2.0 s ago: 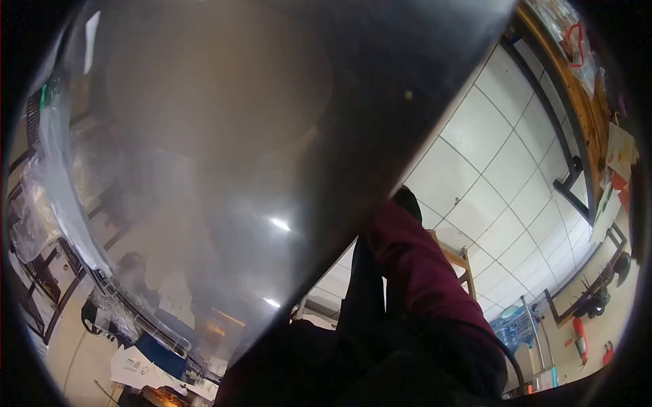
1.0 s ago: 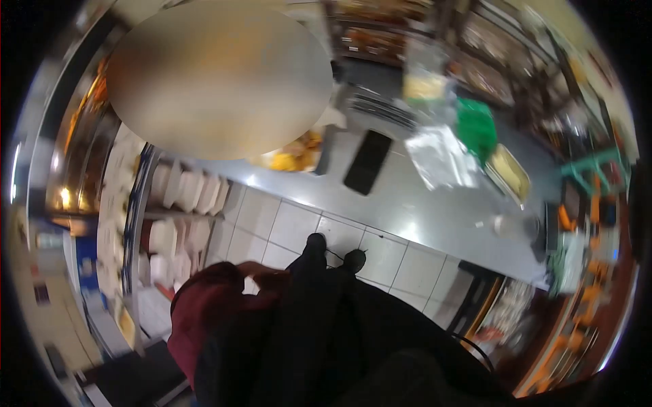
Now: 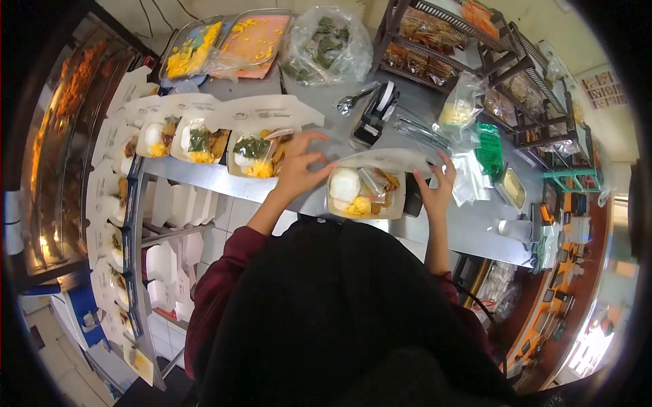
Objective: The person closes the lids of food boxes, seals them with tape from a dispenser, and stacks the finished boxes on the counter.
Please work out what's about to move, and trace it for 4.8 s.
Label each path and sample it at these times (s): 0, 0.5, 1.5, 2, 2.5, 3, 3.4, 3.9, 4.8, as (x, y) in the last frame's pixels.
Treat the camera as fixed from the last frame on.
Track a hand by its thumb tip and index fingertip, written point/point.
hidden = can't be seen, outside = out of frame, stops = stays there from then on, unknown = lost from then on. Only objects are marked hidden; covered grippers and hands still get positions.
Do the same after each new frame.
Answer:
orange Mang Katsu food box: (366, 189) (361, 190) (363, 193) (365, 196) (352, 192) (361, 192) stops
left hand: (330, 166)/(327, 147) (341, 154)/(341, 146) (344, 201)/(348, 175) (349, 207)/(347, 170) (335, 180)/(324, 157) (350, 217)/(361, 182) (351, 220)/(361, 183) (378, 141)/(378, 126) (362, 215)/(361, 172)
right hand: (422, 166)/(433, 172) (398, 164)/(398, 158) (393, 206)/(406, 175) (371, 219)/(381, 184) (371, 214)/(388, 178) (372, 220)/(364, 195) (371, 205)/(371, 180) (384, 135)/(385, 130) (367, 213)/(366, 206)

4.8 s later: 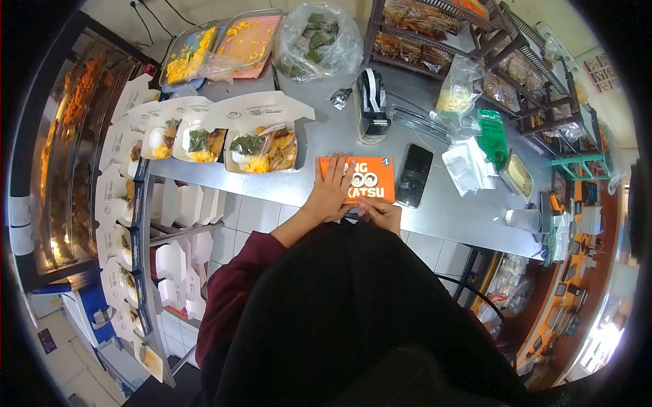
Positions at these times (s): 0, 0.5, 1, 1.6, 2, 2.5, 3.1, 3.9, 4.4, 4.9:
used-up tape roll core: (371, 88) (371, 88) (379, 76) (465, 198) (462, 198) (461, 194) (462, 183) (484, 187) stops
black tape dispenser spool: hidden hidden (373, 75) (471, 206) (468, 205) (466, 201) (468, 189) (489, 221) (555, 295) (572, 260)
left hand: (357, 206)/(352, 163) (359, 201)/(352, 158) (368, 131)/(362, 103) (476, 192)/(479, 186) (468, 197)/(466, 200) (463, 189)/(462, 184) (464, 188)/(469, 171) (497, 224)/(492, 208) (550, 301)/(563, 289) (569, 267)/(575, 256)
right hand: (363, 204)/(362, 198) (383, 204)/(378, 167) (384, 70)/(395, 71) (482, 208)/(489, 211) (469, 215)/(479, 211) (472, 213)/(482, 210) (481, 198)/(478, 197) (477, 282)/(474, 279) (531, 314)/(532, 308) (585, 297)/(584, 297)

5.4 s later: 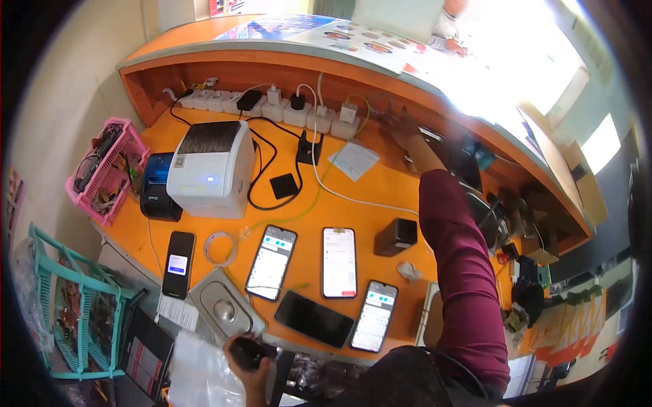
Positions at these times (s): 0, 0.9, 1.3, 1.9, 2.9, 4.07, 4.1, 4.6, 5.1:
black tape dispenser spool: (247, 352) (233, 339) (234, 344) hidden hidden hidden hidden hidden hidden
left hand: (267, 358)/(236, 336) (245, 343)/(220, 327) (255, 341)/(222, 331) unknown
right hand: (392, 132)/(385, 120) (384, 127)/(381, 118) (438, 252)/(434, 229) unknown

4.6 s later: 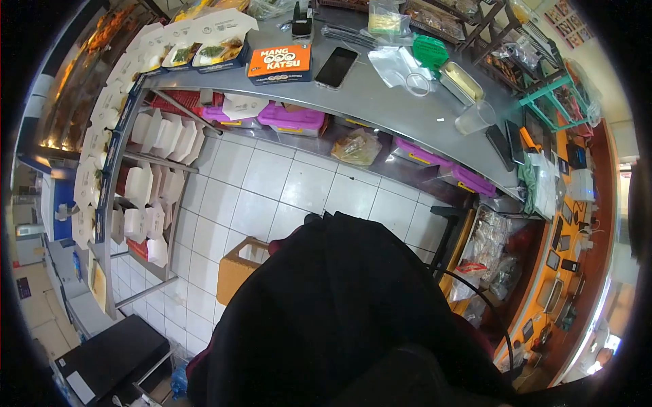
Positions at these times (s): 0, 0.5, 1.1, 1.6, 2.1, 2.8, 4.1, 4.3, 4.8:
black tape dispenser spool: hidden hidden (278, 258) (259, 260) (249, 250) (248, 238) (391, 55) (393, 55) (385, 56)
full roll of clear tape: hidden hidden (277, 259) (258, 260) (248, 250) (245, 238) (403, 54) (405, 54) (394, 58)
left hand: (253, 269)/(262, 267) (261, 278)/(270, 275) (261, 254)/(275, 246) (241, 254)/(253, 248) (232, 241)/(247, 238) (236, 228)/(243, 230) (400, 56)/(387, 43) (402, 57)/(389, 46) (380, 53)/(381, 54)
right hand: (393, 233)/(396, 239) (370, 221)/(373, 225) (340, 215)/(344, 217) (346, 188)/(346, 208) (286, 221)/(284, 215) (302, 216)/(303, 212) (395, 62)/(400, 40) (397, 62)/(403, 41) (386, 67)/(393, 39)

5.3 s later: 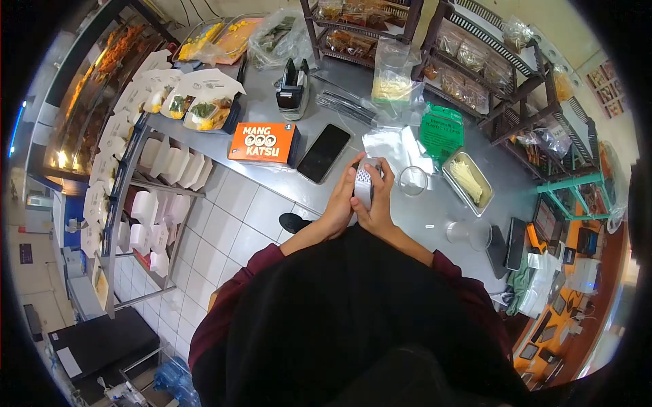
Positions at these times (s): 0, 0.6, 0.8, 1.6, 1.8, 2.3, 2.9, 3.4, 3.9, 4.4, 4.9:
black tape dispenser spool: (363, 177) (369, 172) (382, 173) (367, 176) (367, 175) (361, 177) (371, 186) (368, 157) (380, 133) (382, 151) (415, 137)
full roll of clear tape: (364, 184) (382, 169) (383, 172) (361, 177) (360, 174) (352, 176) (364, 178) (365, 147) (379, 121) (385, 135) (418, 156)
left hand: (349, 166)/(363, 154) (359, 159)/(368, 150) (368, 169)/(369, 162) (346, 156)/(367, 154) (347, 155)/(361, 143) (341, 152)/(356, 136) (366, 194)/(369, 145) (374, 142)/(367, 133) (369, 117)/(365, 105) (338, 136)/(364, 109) (409, 188)/(404, 123)
right hand: (349, 200)/(368, 166) (379, 172)/(387, 147) (408, 161)/(389, 147) (359, 193)/(382, 157) (360, 197)/(368, 153) (362, 201)/(367, 158) (370, 178)/(379, 145) (386, 115)/(376, 134) (419, 106)/(390, 114) (462, 141)/(405, 116) (475, 158)/(432, 131)

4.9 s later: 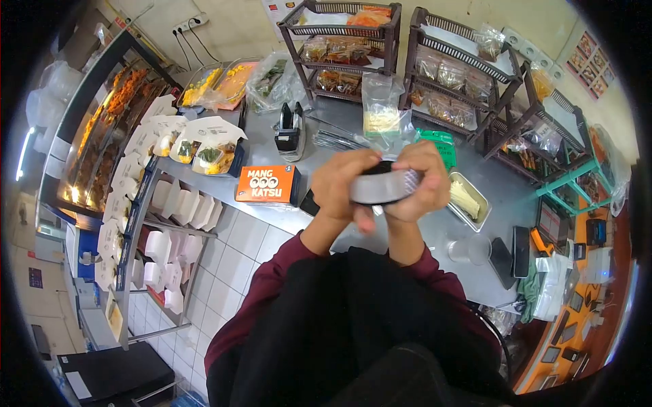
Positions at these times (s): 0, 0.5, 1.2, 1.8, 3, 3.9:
black tape dispenser spool: (379, 170) (394, 183) (384, 189) (342, 181) (225, 142) (222, 141)
full roll of clear tape: (384, 186) (394, 194) (378, 180) (336, 176) (222, 139) (224, 134)
left hand: (375, 214)/(370, 159) (399, 210)/(380, 178) (370, 198)/(352, 179) (334, 199)/(319, 179) (218, 151)/(215, 141) (216, 140)/(224, 133)
right hand: (434, 179)/(399, 161) (451, 170)/(408, 166) (423, 148)/(394, 162) (361, 146)/(346, 155) (319, 110)/(325, 99) (225, 138)/(224, 116)

